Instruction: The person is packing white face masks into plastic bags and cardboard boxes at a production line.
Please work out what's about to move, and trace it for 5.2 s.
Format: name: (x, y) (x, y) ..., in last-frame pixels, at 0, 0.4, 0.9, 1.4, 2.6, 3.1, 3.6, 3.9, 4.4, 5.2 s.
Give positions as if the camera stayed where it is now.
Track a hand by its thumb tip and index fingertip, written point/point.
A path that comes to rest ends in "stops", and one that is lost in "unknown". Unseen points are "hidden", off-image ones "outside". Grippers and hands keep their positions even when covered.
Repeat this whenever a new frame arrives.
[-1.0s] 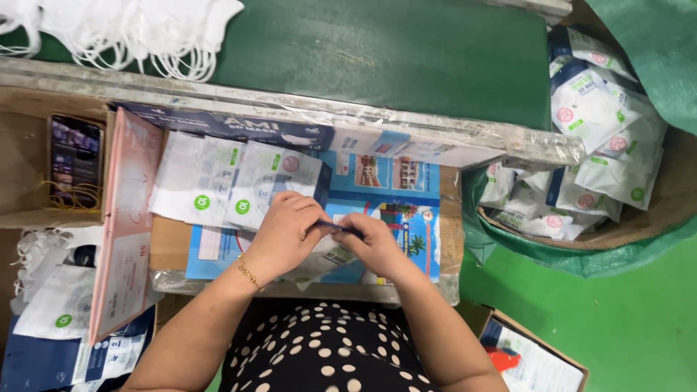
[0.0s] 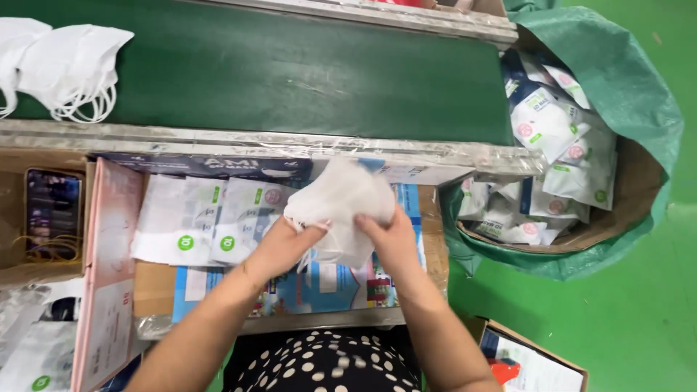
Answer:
stack of white face masks: (340, 207) (346, 244) (351, 247) (471, 281) (355, 246) hidden hidden hidden hidden hidden
white and navy mask bag: (253, 218) (253, 218) (253, 218) (260, 217) (290, 232) (314, 278) (318, 281) (317, 286) (555, 107) (555, 107)
stack of white face masks: (74, 63) (74, 63) (74, 63) (74, 63) (74, 63) (74, 63) (74, 63) (74, 63) (160, 57) (358, 246)
left hand: (322, 230)/(317, 189) (327, 262)/(344, 212) (332, 258)/(349, 216) (307, 241)/(297, 223) (335, 248)/(327, 248) (328, 232)/(326, 234) (328, 247)/(325, 240) (332, 250)/(329, 244) (176, 89)/(159, 54) (337, 273)/(342, 214)
right hand: (360, 228)/(369, 200) (339, 258)/(344, 228) (338, 268)/(347, 227) (391, 248)/(386, 238) (354, 249)/(352, 242) (345, 282)/(337, 266) (342, 263)/(344, 238) (351, 258)/(349, 253) (428, 224)/(421, 217) (351, 255)/(357, 228)

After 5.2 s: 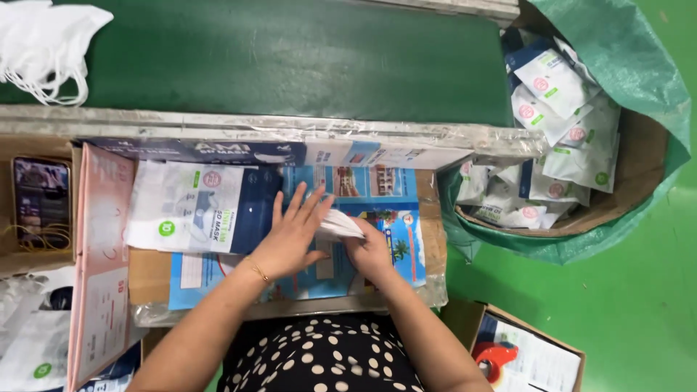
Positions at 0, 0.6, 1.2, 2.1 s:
stack of white face masks: (341, 225) (335, 235) (357, 246) (293, 244)
white and navy mask bag: (220, 208) (220, 208) (207, 204) (237, 197)
left hand: (325, 258)/(329, 198) (319, 238)/(331, 204) (266, 220)/(265, 196) (281, 222)/(276, 220)
right hand: (339, 240)/(344, 213) (328, 251)/(336, 220) (366, 252)/(358, 236) (315, 257)/(313, 241)

